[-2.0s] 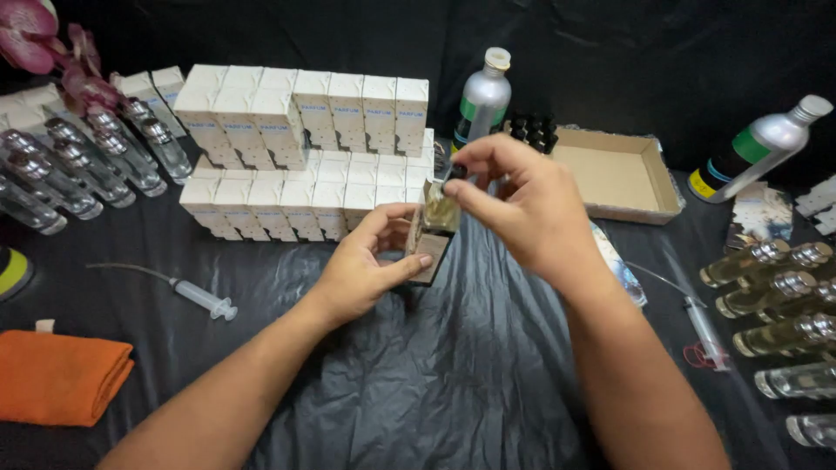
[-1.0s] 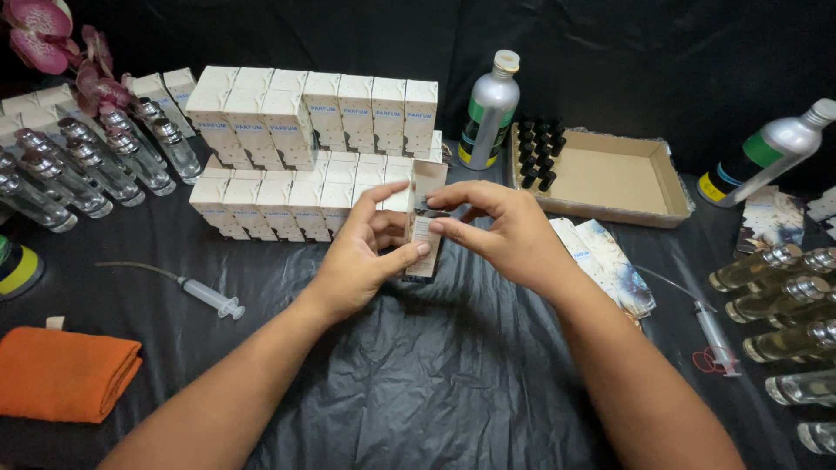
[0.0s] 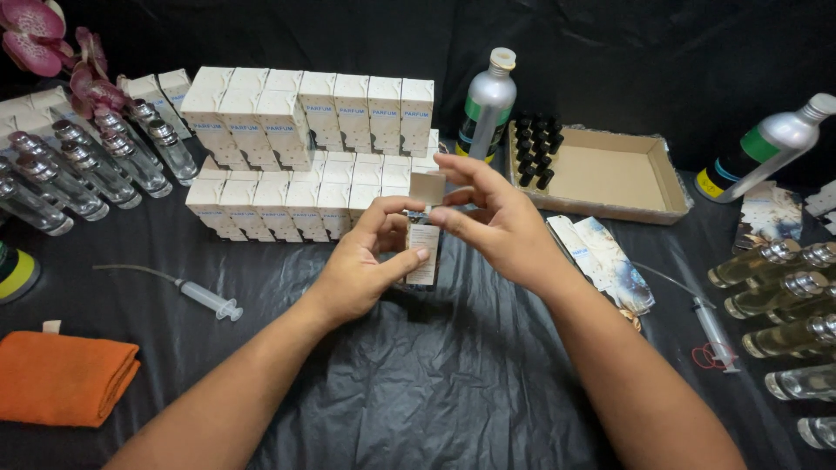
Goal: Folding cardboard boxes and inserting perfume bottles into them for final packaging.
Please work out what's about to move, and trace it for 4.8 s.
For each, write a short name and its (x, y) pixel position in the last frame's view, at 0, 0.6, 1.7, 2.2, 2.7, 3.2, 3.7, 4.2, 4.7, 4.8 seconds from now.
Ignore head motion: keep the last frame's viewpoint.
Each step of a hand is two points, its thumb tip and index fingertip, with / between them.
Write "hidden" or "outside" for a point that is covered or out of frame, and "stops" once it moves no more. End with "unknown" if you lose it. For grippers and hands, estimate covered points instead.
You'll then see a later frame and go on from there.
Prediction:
white printed perfume box: (422, 248) (427, 245) (404, 213) (412, 220) (360, 159) (336, 140) (331, 137) (326, 128) stops
left hand: (426, 254)/(421, 206) (423, 250)/(402, 204) (407, 221)/(367, 161) (401, 236)/(390, 183) (342, 173)/(328, 143) (325, 150)/(319, 124) (306, 134)/(309, 117) (364, 178)/(355, 168) stops
right hand: (436, 216)/(441, 155) (442, 199)/(431, 184) (394, 266)/(430, 189) (441, 235)/(410, 206) (464, 201)/(443, 175) (481, 222)/(483, 201) (477, 233)/(480, 208) (480, 240)/(483, 226) stops

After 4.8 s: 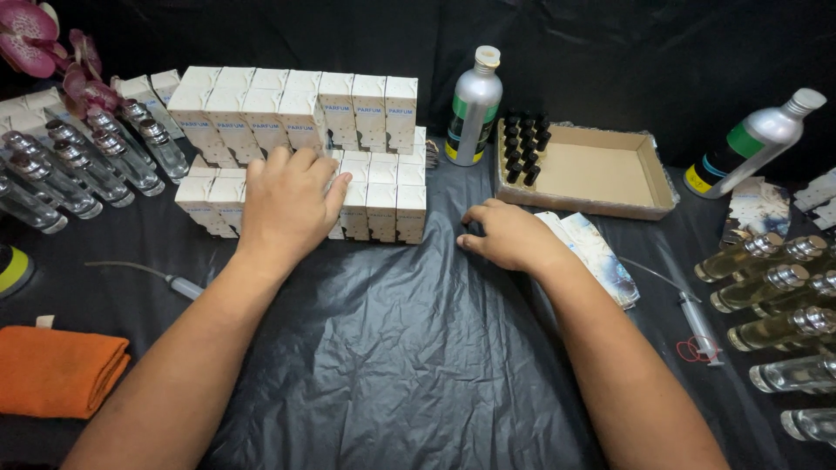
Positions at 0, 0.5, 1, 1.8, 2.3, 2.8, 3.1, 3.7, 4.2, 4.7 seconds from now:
left hand: (347, 176)/(334, 166) (349, 178)/(333, 168) (350, 178)/(333, 168) (366, 180)/(352, 155) (346, 160)/(332, 150) (349, 166)/(339, 157) (342, 134)/(299, 84) (328, 137)/(303, 93) (325, 139)/(302, 94) (387, 192)/(375, 164)
right hand: (463, 237)/(465, 223) (462, 237)/(465, 222) (462, 237)/(465, 222) (583, 230)/(593, 213) (580, 250)/(585, 222) (584, 250)/(586, 218) (583, 252)/(583, 220) (584, 253)/(584, 221) (586, 251)/(585, 220) (596, 219)/(601, 208)

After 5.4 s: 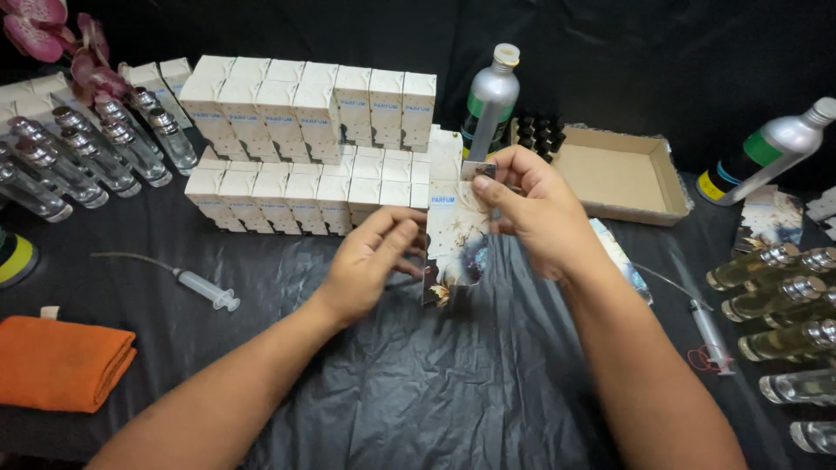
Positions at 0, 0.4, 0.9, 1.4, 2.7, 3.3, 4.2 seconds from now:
white printed perfume box: (456, 222) (442, 222) (432, 219) (443, 214) (444, 211) (430, 199) (447, 219)
left hand: (409, 221)/(426, 218) (406, 226)/(417, 216) (435, 249)/(420, 194) (441, 257)/(438, 249) (444, 261)/(439, 262) (433, 246)/(428, 249) (450, 274)/(443, 268)
right hand: (476, 180)/(479, 174) (458, 186)/(458, 180) (441, 200)/(445, 197) (440, 192)/(480, 154) (444, 217)/(437, 203) (423, 244)/(419, 233) (471, 184)/(467, 187)

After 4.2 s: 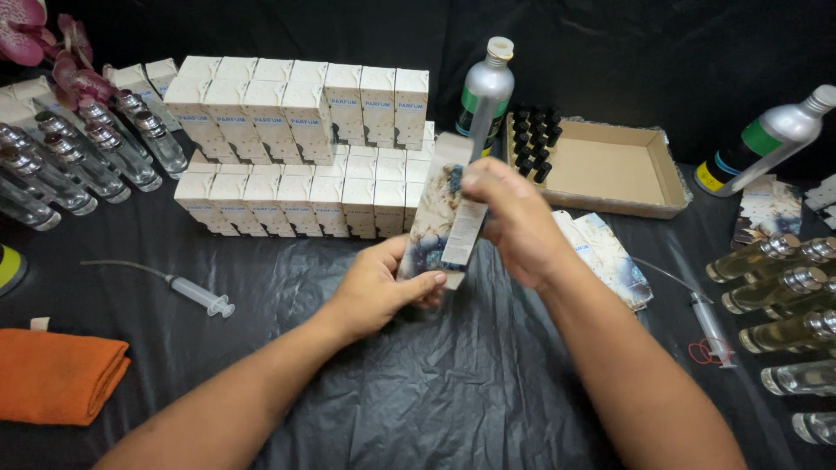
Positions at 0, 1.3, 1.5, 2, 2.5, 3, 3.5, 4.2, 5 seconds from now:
white printed perfume box: (443, 219) (445, 230) (448, 225) (440, 260) (442, 275) (440, 274) (436, 271) (433, 271) (426, 260)
left hand: (448, 275)/(440, 269) (415, 175)/(409, 136) (439, 227)/(434, 159) (435, 255)/(439, 212) (436, 270)/(440, 229) (432, 269)/(439, 227) (429, 266)/(434, 225) (427, 265)/(432, 222) (414, 254)/(400, 206)
right hand: (466, 183)/(462, 186) (439, 253)/(444, 184) (440, 240)/(455, 174) (459, 182)/(476, 122) (435, 202)/(434, 186) (436, 205)/(435, 194) (439, 203)/(434, 191) (451, 202)/(438, 187) (441, 204)/(425, 194)

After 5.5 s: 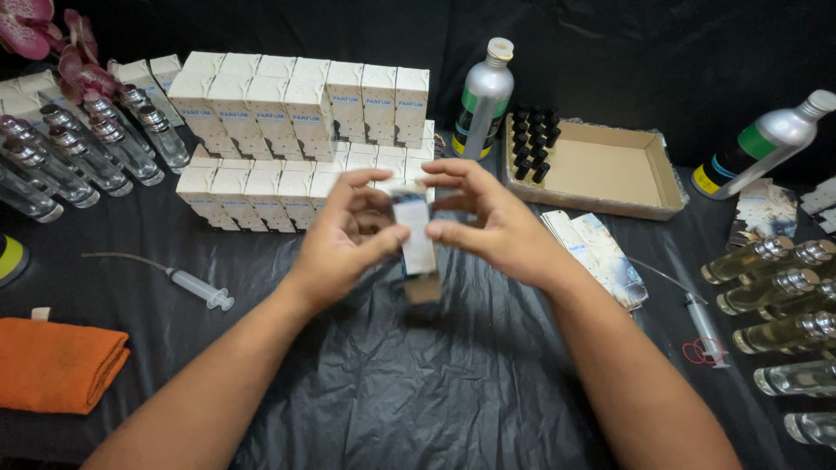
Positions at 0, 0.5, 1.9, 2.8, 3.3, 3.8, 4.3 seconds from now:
white printed perfume box: (415, 234) (429, 219) (425, 246) (438, 265) stops
left hand: (401, 233)/(386, 178) (421, 263)/(404, 189) (430, 259)/(425, 205) (439, 279)/(436, 224) stops
right hand: (427, 232)/(426, 167) (444, 227)/(457, 138) (433, 220)/(447, 179) (440, 195)/(437, 184) (433, 198)/(432, 185) (439, 198)/(435, 184) (446, 195)/(435, 182)

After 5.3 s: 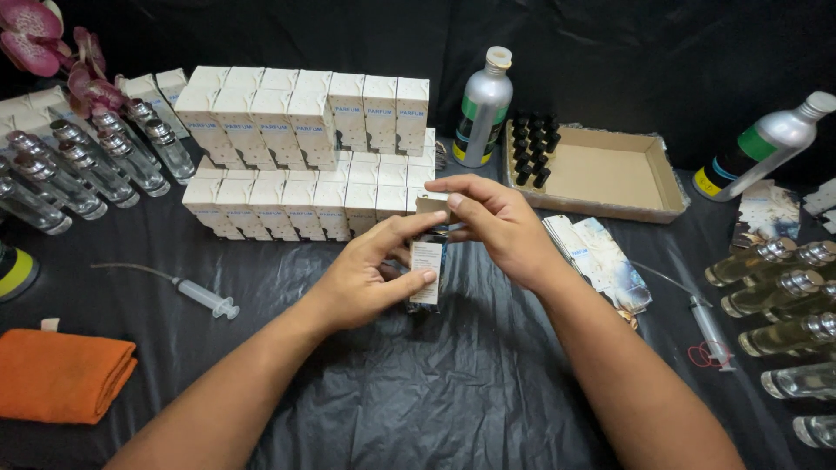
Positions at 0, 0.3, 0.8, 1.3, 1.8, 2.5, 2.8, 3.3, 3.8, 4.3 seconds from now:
flat printed perfume carton: (605, 265) (605, 265) (605, 265) (605, 265) (605, 265) (609, 254) (611, 248) (591, 246) stops
left hand: (431, 272)/(437, 215) (428, 278)/(430, 211) (424, 270)/(410, 190) (425, 265)/(413, 203) (434, 268)/(427, 210) stops
right hand: (454, 197)/(433, 184) (425, 243)/(424, 184) (439, 223)/(437, 162) (511, 202)/(505, 184) (601, 262)/(604, 230) (607, 246)/(614, 222) (608, 237)/(611, 207) (590, 219)/(605, 193) (558, 153)/(558, 130) (573, 118)/(580, 102)

